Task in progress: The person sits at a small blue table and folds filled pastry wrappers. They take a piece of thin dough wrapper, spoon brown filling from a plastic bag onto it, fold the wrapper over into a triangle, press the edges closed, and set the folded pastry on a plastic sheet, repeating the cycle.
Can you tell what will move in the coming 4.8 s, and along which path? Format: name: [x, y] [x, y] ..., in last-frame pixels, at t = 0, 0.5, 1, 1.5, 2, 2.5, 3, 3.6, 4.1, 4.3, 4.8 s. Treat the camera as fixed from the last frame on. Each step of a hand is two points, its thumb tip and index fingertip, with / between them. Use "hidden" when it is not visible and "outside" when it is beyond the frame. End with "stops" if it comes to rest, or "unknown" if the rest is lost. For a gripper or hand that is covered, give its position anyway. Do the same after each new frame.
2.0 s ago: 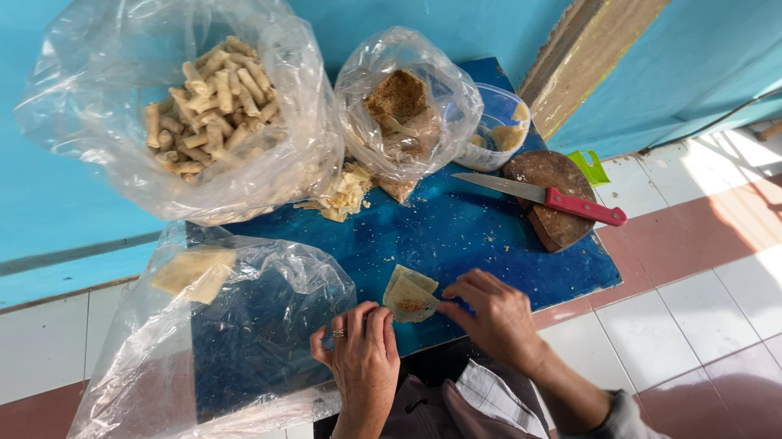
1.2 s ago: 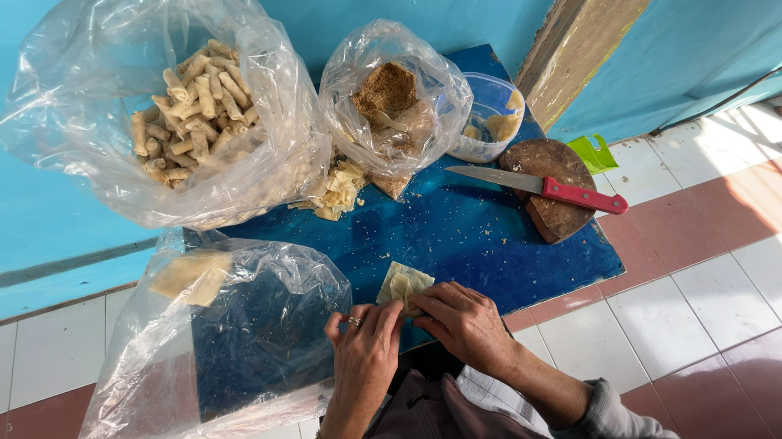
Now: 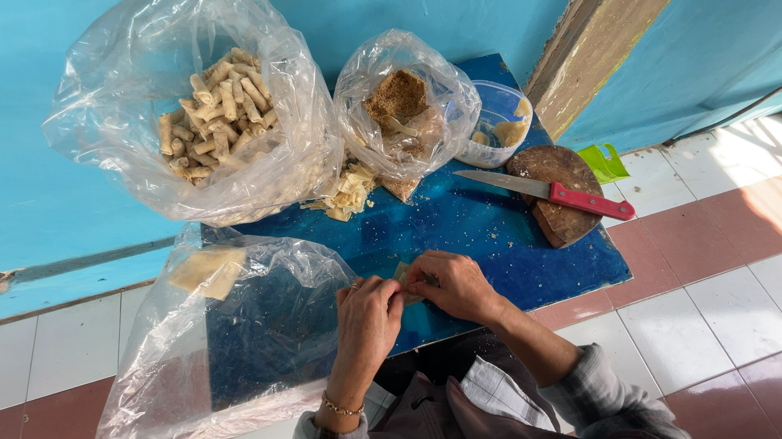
thin dough wrapper with brown filling: [407, 293] [404, 292] [402, 291] [403, 287] [401, 275] [397, 277] hidden hidden hidden hidden hidden
thin dough wrapper with brown filling: [402, 271] [402, 271] [402, 271] [402, 271] [402, 271] [402, 271] [402, 271] [411, 284] stops
left hand: [402, 295]/[399, 293] [402, 301]/[399, 291] [392, 292]/[390, 287] [394, 292]/[394, 282] [397, 287]/[392, 267] [397, 279]/[389, 284] [399, 307]/[396, 302] [400, 305]/[396, 293] [394, 312]/[389, 295] [395, 312]/[390, 295] [401, 314]/[396, 296]
right hand: [410, 289]/[413, 282] [410, 292]/[411, 283] [409, 292]/[410, 281] [415, 289]/[406, 272] [413, 284]/[401, 270] [405, 290]/[402, 272] [312, 147]/[310, 136] [443, 280]/[435, 266] [487, 167]/[486, 152] [487, 161]/[489, 152] [436, 288]/[407, 269]

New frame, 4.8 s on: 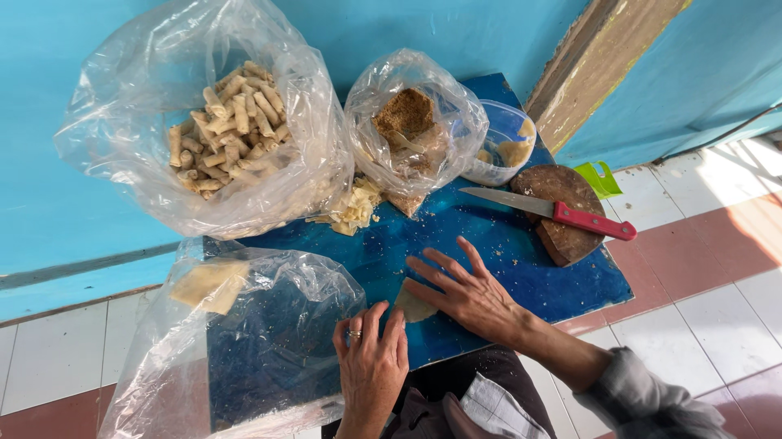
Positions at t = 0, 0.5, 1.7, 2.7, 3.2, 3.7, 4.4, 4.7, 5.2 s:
small translucent plastic spoon: [408, 145] [414, 151] [408, 124] [420, 173] [420, 295] [415, 295] [427, 211] [408, 120] [402, 131]
left hand: [401, 329]/[397, 311] [402, 323]/[399, 306] [395, 319]/[394, 304] [386, 326]/[386, 309] [392, 322]/[389, 307] [389, 326]/[388, 309] [379, 326]/[379, 310] [384, 328]/[381, 310] [391, 318]/[385, 310]
right hand: [437, 303]/[408, 283] [428, 169]/[417, 149] [415, 126]/[421, 129] [443, 174]/[438, 175] [439, 292]/[432, 280] [450, 305]/[430, 281] [454, 229]/[444, 209] [411, 134]/[399, 114] [434, 300]/[440, 289]

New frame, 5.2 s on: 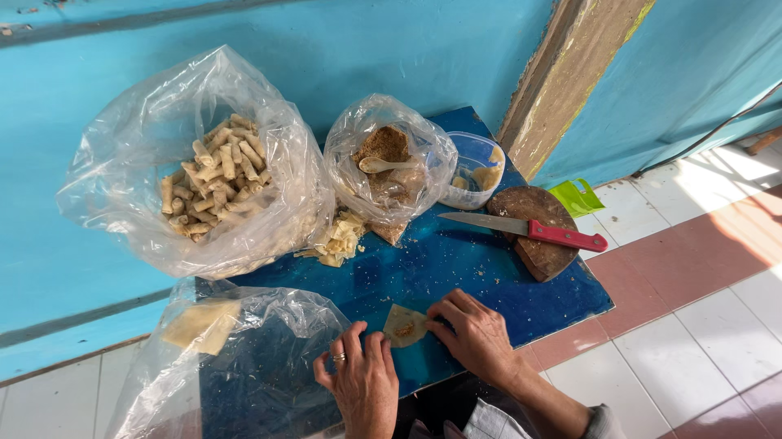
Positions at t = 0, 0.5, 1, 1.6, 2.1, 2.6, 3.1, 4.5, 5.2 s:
thin dough wrapper with brown filling: [404, 327] [401, 328] [398, 330] [400, 322] [398, 320] [399, 317] [397, 316] [395, 305] [188, 114]
left hand: [387, 348]/[381, 340] [384, 347]/[376, 345] [380, 347]/[373, 346] [401, 345]/[394, 331] [397, 341]/[394, 329] [394, 321]/[384, 321] [391, 329]/[392, 325] [388, 320]/[388, 309] outside
right hand: [428, 325]/[433, 314] [418, 328]/[420, 319] [412, 342]/[408, 324] [410, 348]/[407, 333] [408, 342]/[399, 328] [414, 339]/[404, 325] [403, 325]/[405, 318] [407, 320]/[399, 292] [261, 131]/[194, 107]

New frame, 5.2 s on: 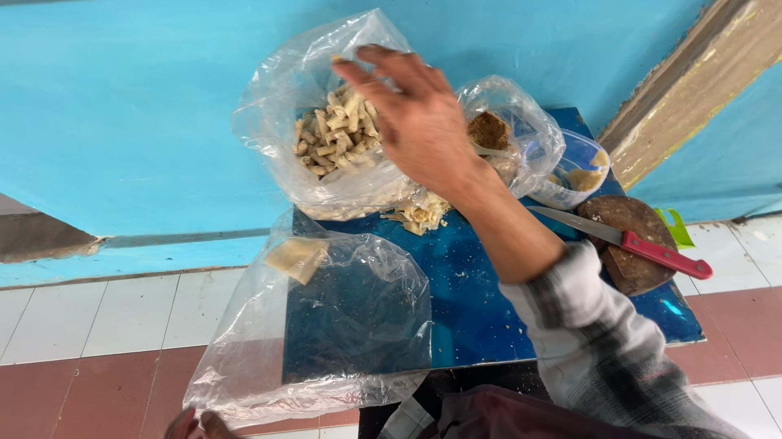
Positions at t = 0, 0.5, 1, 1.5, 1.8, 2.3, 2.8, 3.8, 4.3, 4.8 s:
large clear plastic wrapper bag: [318, 323] [318, 323] [321, 364] outside [319, 413] [292, 356] [281, 363] [199, 365] [274, 356] [303, 305]
stack of pale yellow dough wrappers: [297, 257] [297, 257] [297, 257] [297, 257] [297, 257] [307, 261] [313, 303] outside outside [324, 264]
left hand: [211, 378]/[190, 377] [239, 403]/[249, 393] outside [276, 320]/[267, 306] [283, 273]/[249, 260] [309, 225]/[297, 216] [310, 282]/[285, 270] outside outside/[287, 410] [313, 255]/[300, 249]
right hand: [381, 93]/[336, 59] [365, 418]/[336, 384] outside/[331, 437] outside outside [341, 237]/[347, 207] [370, 217]/[374, 212] [345, 200]/[337, 191] [401, 256]/[407, 252] [373, 204]/[379, 196]

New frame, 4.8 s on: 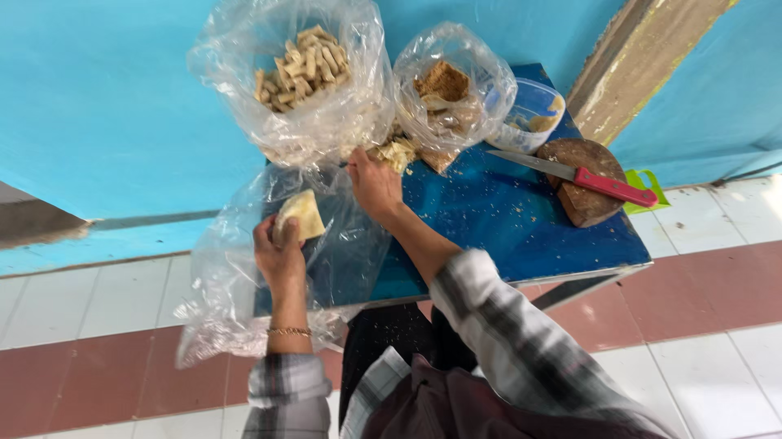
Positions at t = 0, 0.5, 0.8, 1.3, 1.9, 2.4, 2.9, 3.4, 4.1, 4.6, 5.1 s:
large clear plastic wrapper bag: [283, 259] [260, 268] stops
stack of pale yellow dough wrappers: [299, 217] [306, 224] [320, 212] [334, 249] stops
thin triangular dough wrapper: hidden hidden hidden hidden [352, 233] [348, 239] [388, 216] [428, 253] [441, 273] [447, 280] [443, 281]
left hand: [294, 218]/[282, 215] [286, 229]/[276, 216] [324, 262]/[309, 240] [318, 267]/[305, 239] [371, 278]/[361, 257] [366, 282]/[346, 266] [373, 281]/[359, 267] [431, 283]/[438, 284] [445, 288]/[442, 293] [447, 292]/[443, 294] [446, 294]/[445, 300]
right hand: [350, 168]/[355, 160] [307, 252]/[305, 212] [332, 216]/[330, 187] [371, 269]/[343, 256] [357, 222]/[357, 218] [356, 234]/[353, 229] [405, 229]/[392, 200] [448, 276]/[443, 258] [458, 294]/[457, 290] [461, 298]/[454, 292] [457, 312]/[448, 297]

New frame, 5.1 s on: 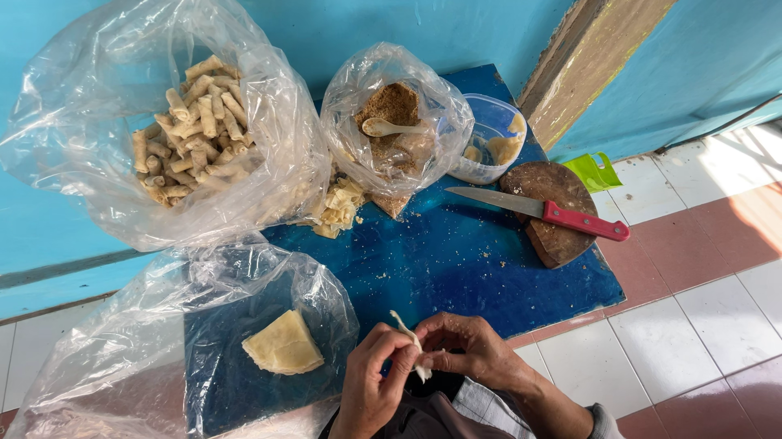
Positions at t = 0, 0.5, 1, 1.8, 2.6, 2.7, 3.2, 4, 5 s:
thin triangular dough wrapper: [412, 343] [417, 342] [433, 300] [407, 275] stops
thin triangular dough wrapper: hidden [408, 345] [400, 369] [427, 337] [429, 304] [423, 294] [420, 287] stops
left hand: [416, 344]/[416, 348] [410, 360]/[408, 357] [380, 380]/[381, 365] [432, 374]/[422, 351] [414, 314]/[410, 301] [412, 304]/[405, 292] [413, 313]/[410, 290] stops
right hand: [429, 357]/[419, 339] [427, 355]/[417, 339] [450, 290]/[440, 287] [447, 335]/[439, 326] [432, 293]/[431, 282] [424, 279]/[424, 271] [446, 252]/[436, 237] [490, 191]/[487, 170] [437, 284]/[404, 272]

